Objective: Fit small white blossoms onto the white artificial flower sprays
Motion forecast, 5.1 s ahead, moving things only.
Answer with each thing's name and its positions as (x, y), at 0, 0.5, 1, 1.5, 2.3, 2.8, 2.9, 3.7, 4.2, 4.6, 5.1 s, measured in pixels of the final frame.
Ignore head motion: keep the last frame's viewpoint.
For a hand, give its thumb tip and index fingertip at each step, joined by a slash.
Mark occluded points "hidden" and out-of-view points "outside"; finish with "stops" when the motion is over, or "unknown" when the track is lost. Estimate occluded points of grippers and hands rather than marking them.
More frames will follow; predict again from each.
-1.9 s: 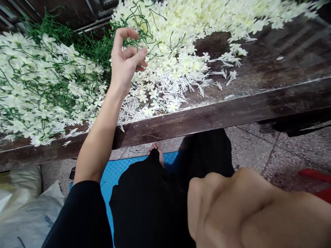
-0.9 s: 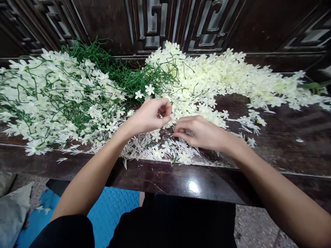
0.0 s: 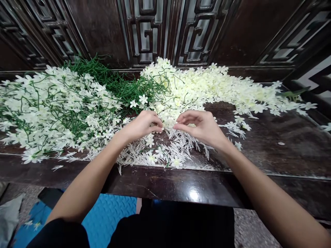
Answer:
small white blossom: (163, 129) (171, 118) (172, 118) (172, 121) (173, 119) (175, 124) (172, 128) (179, 118) (179, 119) stops
thin green flower stem: hidden hidden hidden hidden hidden (165, 125) (165, 127) (172, 118) (173, 118) (174, 119) (174, 120)
left hand: (164, 131)/(164, 130) (173, 119)/(173, 117) (174, 120)/(174, 117) (175, 124)/(175, 120) (173, 120)/(174, 116) (160, 107)/(164, 104) (161, 107)/(164, 104) (171, 120)/(175, 119) (168, 118)/(172, 118) (171, 121)/(175, 120) (171, 121)/(173, 125)
right hand: (173, 128)/(174, 124) (175, 124)/(173, 121) (176, 123)/(174, 118) (176, 125)/(176, 119) (173, 124)/(173, 123) (173, 128)/(171, 129) (170, 132)/(169, 133) (177, 121)/(175, 120) (178, 121)/(177, 123) (178, 123)/(175, 123) (181, 123)/(175, 125)

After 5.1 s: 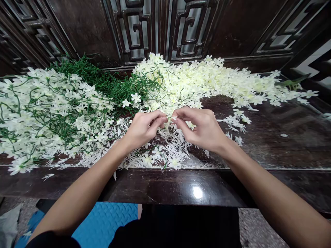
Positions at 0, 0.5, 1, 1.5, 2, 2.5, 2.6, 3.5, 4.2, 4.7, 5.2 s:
small white blossom: (174, 119) (172, 123) (171, 127) (181, 106) (40, 50) hidden hidden hidden hidden hidden hidden
thin green flower stem: (169, 118) (169, 122) (169, 125) (168, 105) hidden hidden hidden hidden hidden hidden hidden
white flower sprig: hidden hidden hidden hidden hidden (134, 99) (134, 99) (128, 88) (129, 97) (37, 44) hidden
left hand: (165, 120)/(168, 124) (167, 122)/(170, 126) (164, 123)/(170, 127) (158, 106)/(160, 104) (129, 94)/(125, 81) (156, 118)/(159, 114) (151, 112)/(157, 110) (122, 85)/(121, 90) (128, 84)/(125, 87) (107, 78)/(71, 54) (103, 80)/(78, 63)
right hand: (176, 120)/(170, 123) (177, 124)/(166, 127) (167, 130)/(170, 132) (180, 113)/(178, 109) (173, 116)/(172, 116) (169, 126)/(166, 124) (169, 127)/(165, 121) (173, 122)/(169, 118) (183, 108)/(174, 105) (184, 106)/(177, 102) (182, 109)/(176, 100)

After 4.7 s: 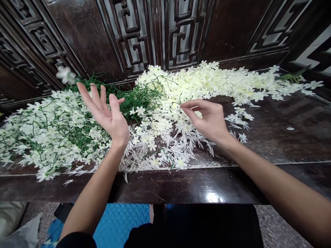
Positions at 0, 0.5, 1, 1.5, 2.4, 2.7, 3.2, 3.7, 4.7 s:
small white blossom: hidden hidden hidden hidden (174, 124) (172, 124) (176, 133) (172, 125) (173, 130)
left hand: (117, 94)/(91, 80) (112, 95)/(93, 84) (170, 123)/(172, 111) (154, 107)/(153, 103) (176, 129)/(175, 121) (172, 127)/(172, 121) (177, 135)/(177, 128) (170, 126)/(170, 126) (171, 134)/(176, 135)
right hand: (184, 110)/(178, 107) (182, 113)/(176, 106) (176, 120)/(172, 121) (182, 127)/(181, 124) (174, 126)/(173, 119) (179, 129)/(174, 126) (183, 134)/(174, 134) (183, 127)/(176, 125) (183, 129)/(176, 131)

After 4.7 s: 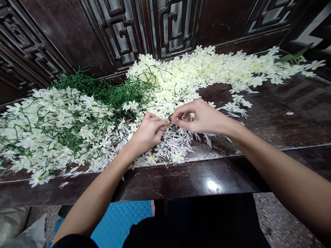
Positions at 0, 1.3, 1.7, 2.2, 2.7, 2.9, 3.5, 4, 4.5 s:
small white blossom: (168, 124) (168, 120) (167, 120) (168, 119) (173, 112) (172, 113) (170, 117) (168, 116) (168, 113)
left hand: (166, 128)/(171, 129) (168, 121)/(169, 118) (167, 121)/(168, 117) (166, 120)/(165, 115) (160, 119)/(161, 111) (163, 118)/(162, 114) (166, 117)/(166, 120) stops
right hand: (177, 123)/(170, 125) (171, 118)/(170, 119) (170, 121)/(167, 121) (165, 122)/(165, 121) (169, 115)/(174, 114) (169, 116)/(174, 116) (168, 121)/(169, 121) (169, 120)/(170, 119) (168, 125)/(162, 108)

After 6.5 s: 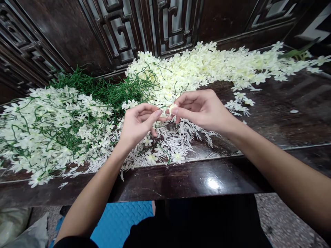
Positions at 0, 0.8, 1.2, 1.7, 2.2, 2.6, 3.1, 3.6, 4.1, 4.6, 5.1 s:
small white blossom: (173, 110) (173, 109) (172, 110) (173, 111) (171, 115) (168, 117) (166, 119) (168, 119) (170, 121) (154, 103) (141, 89)
thin green flower stem: (165, 110) (167, 112) (166, 113) (165, 115) (167, 116) (165, 118) (164, 119) (166, 119) (168, 121) (156, 119) hidden
left hand: (166, 114)/(162, 113) (169, 119)/(166, 113) (167, 118)/(165, 116) (167, 115)/(164, 118) (167, 117)/(168, 118) (167, 116)/(167, 123) (166, 116)/(168, 125) (165, 118)/(165, 123) (164, 119)/(167, 125) (148, 103)/(150, 100) (148, 105)/(155, 100)
right hand: (169, 115)/(171, 114) (171, 114)/(170, 112) (171, 114)/(170, 112) (168, 116)/(172, 116) (167, 121)/(171, 120) (168, 120)/(167, 123) (171, 118)/(165, 123) (171, 120)/(169, 126) (168, 128)/(173, 130) (171, 113)/(171, 115) (170, 119)/(164, 121)

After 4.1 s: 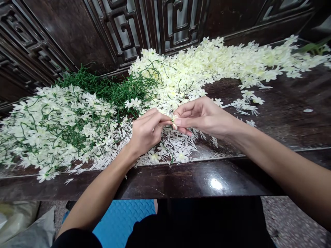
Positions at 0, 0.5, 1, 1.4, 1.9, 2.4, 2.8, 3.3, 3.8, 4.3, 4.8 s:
small white blossom: (174, 120) (158, 102) (145, 87) hidden hidden hidden hidden hidden hidden hidden hidden
thin green flower stem: (172, 120) (159, 118) hidden hidden hidden hidden hidden hidden hidden hidden hidden
left hand: (168, 118)/(171, 124) (151, 101)/(154, 99) (151, 104)/(159, 98) (167, 116)/(171, 110) (173, 120)/(171, 110) (169, 116)/(166, 111) (170, 116)/(165, 113) (169, 115)/(166, 109) (172, 118)/(170, 112) stops
right hand: (172, 127)/(177, 129) (175, 112)/(174, 114) (174, 117)/(167, 120) (173, 115)/(167, 116) (171, 116)/(174, 111) (185, 124)/(177, 122) (183, 125)/(182, 126) (177, 112)/(177, 114) (176, 118)/(170, 118) stops

